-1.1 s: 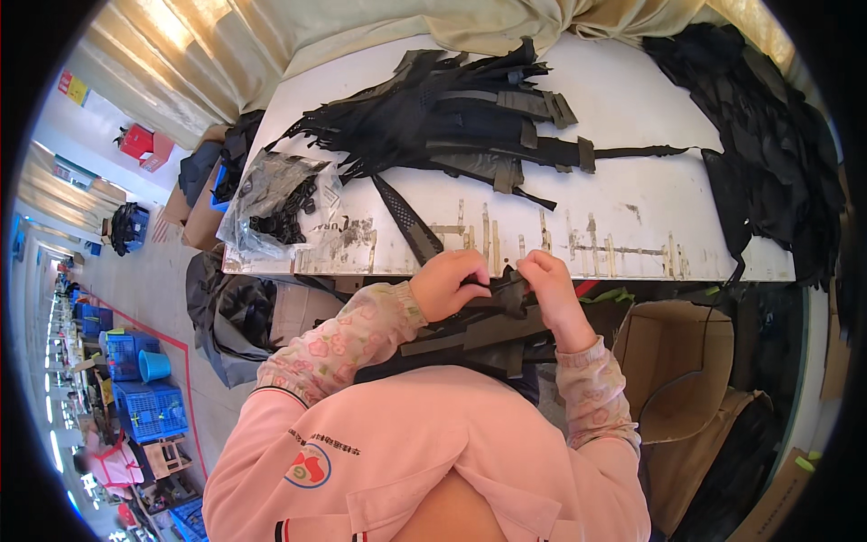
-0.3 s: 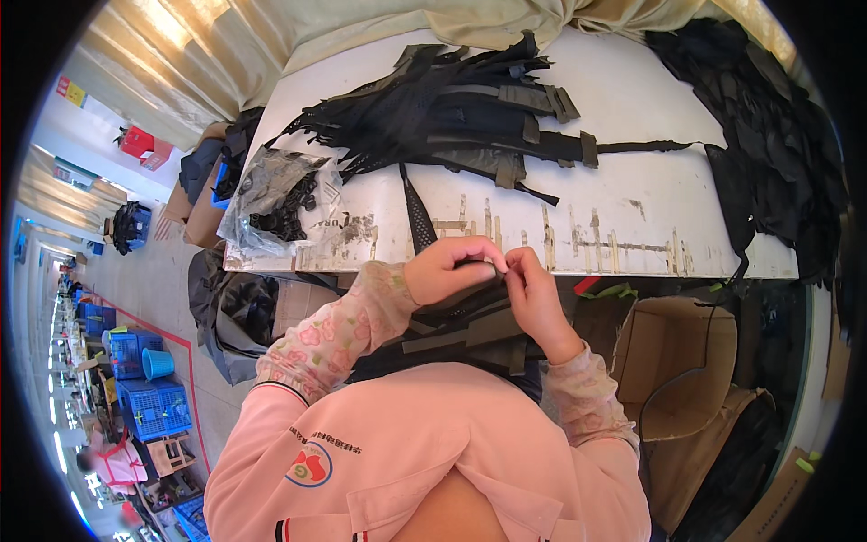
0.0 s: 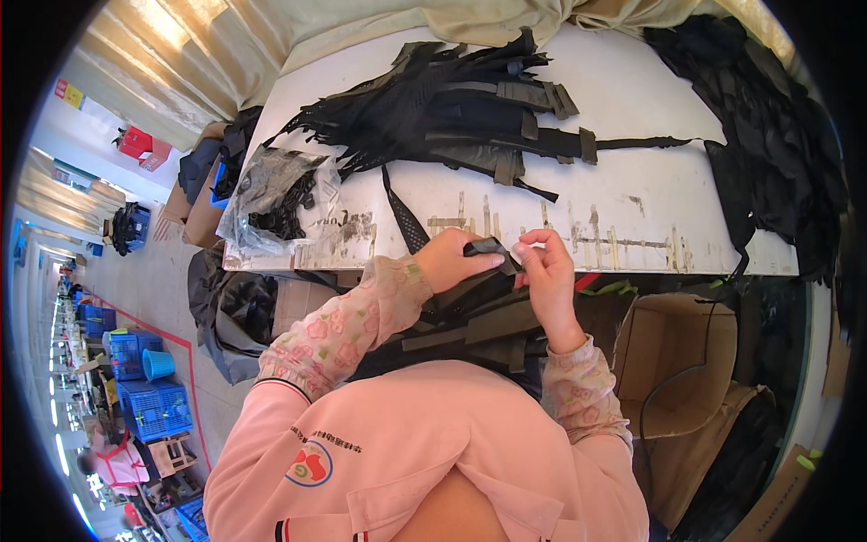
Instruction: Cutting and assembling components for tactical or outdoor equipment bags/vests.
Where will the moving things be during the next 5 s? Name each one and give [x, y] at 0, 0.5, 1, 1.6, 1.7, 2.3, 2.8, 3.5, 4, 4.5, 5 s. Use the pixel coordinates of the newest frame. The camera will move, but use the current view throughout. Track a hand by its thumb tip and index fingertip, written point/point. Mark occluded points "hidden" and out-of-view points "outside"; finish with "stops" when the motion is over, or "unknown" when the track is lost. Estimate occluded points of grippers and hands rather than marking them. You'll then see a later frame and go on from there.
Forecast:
black and olive mesh strap panel: [467, 280] [462, 281] [488, 330] hidden hidden hidden hidden hidden hidden hidden hidden
black and olive mesh strap panel: [467, 156] [467, 156] [467, 156] [446, 165] [445, 179] [473, 277] [480, 297] [459, 289] [464, 294] [469, 289] [473, 329]
left hand: [498, 265]/[493, 260] [499, 254]/[497, 258] [415, 354]/[405, 343] [438, 308]/[434, 295] [444, 276]/[441, 259] [514, 255]/[500, 246] [503, 279]/[488, 269] [484, 258]/[494, 252] [490, 266]/[494, 255] [461, 319]/[458, 304] [404, 361]/[400, 340]
right hand: [521, 247]/[525, 247] [514, 251]/[513, 249] [568, 306]/[576, 303] [500, 194]/[513, 194] [498, 216]/[511, 216] [523, 258]/[528, 237] [513, 243]/[522, 248] [503, 282]/[494, 279] [522, 256]/[525, 252] [547, 274]/[555, 275] [549, 206]/[558, 210]

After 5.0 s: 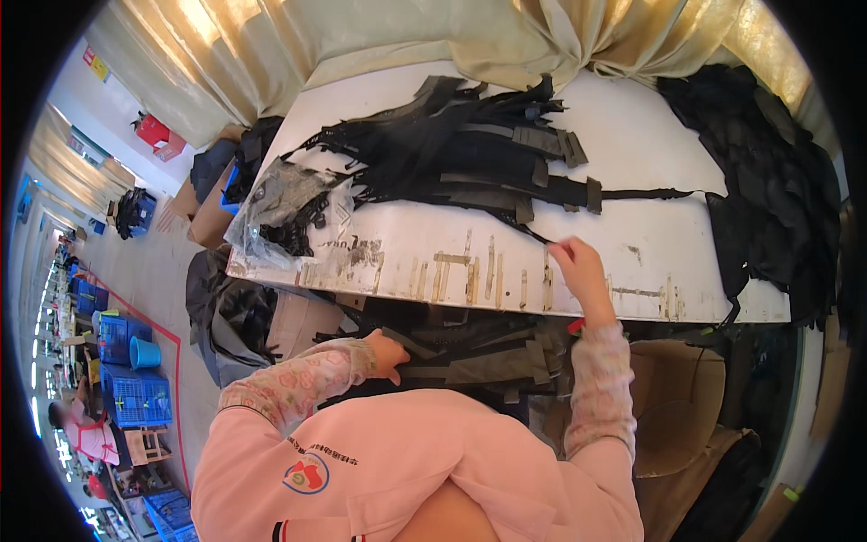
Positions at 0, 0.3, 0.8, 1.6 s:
black and olive mesh strap panel: [477, 196] [477, 200] [477, 313] [481, 328]
left hand: [398, 387]/[396, 366] [421, 355]/[414, 337] [497, 295]/[499, 281] [501, 318]/[489, 304]
right hand: [552, 252]/[560, 256] [522, 217]/[533, 222] [522, 321]/[536, 310] [516, 292]/[520, 290]

